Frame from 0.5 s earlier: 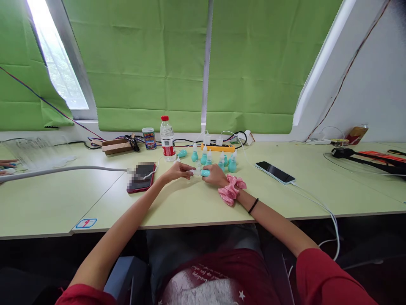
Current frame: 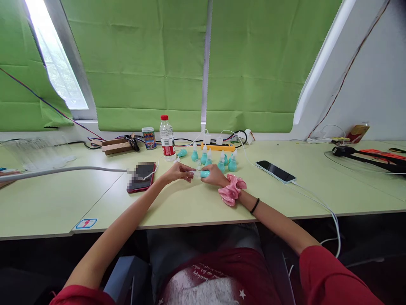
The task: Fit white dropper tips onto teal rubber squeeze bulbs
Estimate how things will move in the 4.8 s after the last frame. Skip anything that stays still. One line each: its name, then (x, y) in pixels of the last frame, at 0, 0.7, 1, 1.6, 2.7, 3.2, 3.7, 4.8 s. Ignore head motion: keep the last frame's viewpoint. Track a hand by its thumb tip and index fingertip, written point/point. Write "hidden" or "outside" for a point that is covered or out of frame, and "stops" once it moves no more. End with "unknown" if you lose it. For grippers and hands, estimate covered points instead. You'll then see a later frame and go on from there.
teal rubber squeeze bulb: (205, 175) (208, 178) (207, 175) (183, 161) (172, 168) stops
white dropper tip: (197, 175) (200, 171) (198, 168) (177, 155) (170, 156) stops
left hand: (193, 175)/(196, 172) (195, 168)/(197, 171) (195, 161)/(198, 168) (176, 148)/(177, 157) (173, 154)/(171, 147) (189, 174)/(193, 162) (185, 175)/(193, 170) (193, 170)/(191, 164)
right hand: (202, 177)/(201, 177) (199, 177)/(204, 177) (199, 172)/(201, 176) (201, 164)/(200, 163) (194, 168)/(192, 166) (191, 169)/(191, 171) (193, 175)/(192, 176) (196, 173)/(197, 169)

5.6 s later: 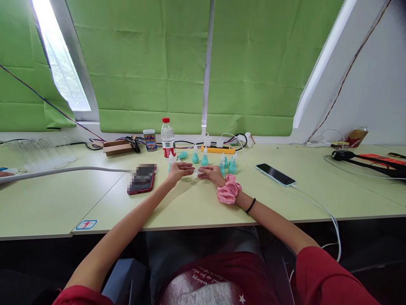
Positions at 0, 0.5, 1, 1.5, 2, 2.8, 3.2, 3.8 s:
right hand: (198, 169)/(199, 169) (200, 168)/(200, 169) (199, 169)/(200, 169) (201, 168)/(201, 168) (199, 168)/(199, 168) (200, 169)/(199, 168) (199, 169)/(198, 169) (204, 165)/(204, 162)

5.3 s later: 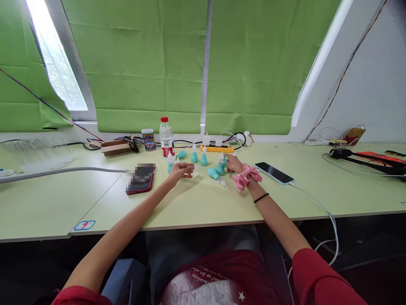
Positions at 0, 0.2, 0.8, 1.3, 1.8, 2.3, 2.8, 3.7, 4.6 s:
teal rubber squeeze bulb: (226, 161) (226, 161) (225, 138) (206, 165) (204, 170) (203, 171) (204, 171) (206, 172) (212, 174)
right hand: (225, 163)/(221, 157) (223, 163)/(222, 161) (228, 146)/(228, 144) (201, 167)/(203, 156) (200, 172)/(200, 166) (198, 172)/(196, 169) (199, 170)/(196, 172) (200, 163)/(200, 169) (202, 166)/(203, 168)

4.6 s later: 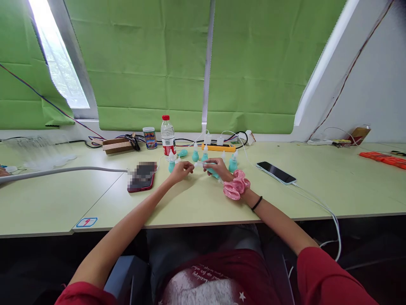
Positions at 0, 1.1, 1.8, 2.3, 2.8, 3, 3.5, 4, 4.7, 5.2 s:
teal rubber squeeze bulb: (213, 173) (208, 168) (208, 175) (209, 174) (206, 175) (205, 178) (203, 181) (207, 164) (205, 168) (204, 167)
white dropper tip: (199, 165) (196, 166) (196, 169) (197, 167) (197, 165) (197, 165) (198, 170) (208, 153) (207, 157) (204, 157)
left hand: (196, 168)/(195, 170) (191, 167)/(194, 167) (191, 168)/(195, 168) (192, 165)/(193, 170) (192, 161)/(197, 161) (192, 160)/(197, 164) (197, 166)/(198, 169) (191, 180)/(194, 180) stops
right hand: (204, 165)/(204, 167) (201, 170)/(200, 166) (199, 169)/(199, 175) (200, 167)/(201, 172) (199, 165)/(198, 172) (196, 172)/(195, 173) (195, 175)/(194, 172) (202, 163)/(202, 158) (202, 166)/(204, 161) (211, 164)/(211, 157)

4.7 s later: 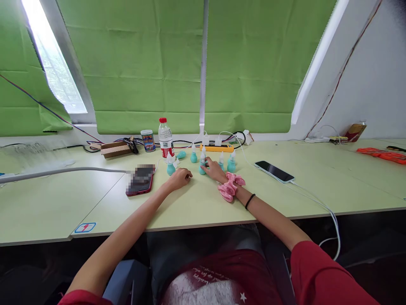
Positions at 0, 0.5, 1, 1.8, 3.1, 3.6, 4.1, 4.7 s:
teal rubber squeeze bulb: (202, 169) (201, 168) (201, 168) (201, 168) (201, 168) (192, 170) (191, 171) (194, 169)
white dropper tip: (203, 158) (199, 159) (199, 159) (199, 159) (199, 159) hidden hidden (193, 158)
teal bulb with white tip: hidden (212, 175) (212, 174) (211, 172) (207, 170) (207, 165) stops
left hand: (188, 179)/(192, 178) (190, 179)/(192, 179) (189, 180)/(192, 179) (191, 179)/(192, 180) (187, 177)/(190, 177) (187, 178)/(189, 179) (185, 178)/(187, 179) (178, 176)/(181, 176)
right hand: (200, 167)/(202, 162) (209, 164)/(209, 158) (210, 176)/(214, 171) (210, 171)/(210, 167) (208, 166)/(211, 163) (197, 169)/(194, 165) (192, 175)/(192, 169) (192, 171)/(197, 167)

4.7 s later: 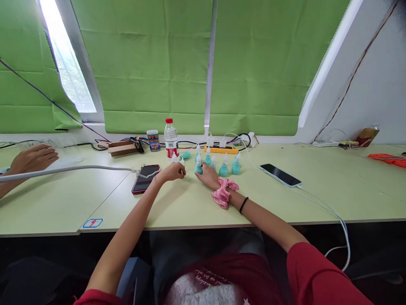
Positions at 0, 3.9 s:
left hand: (182, 176)/(185, 176) (174, 156)/(174, 156)

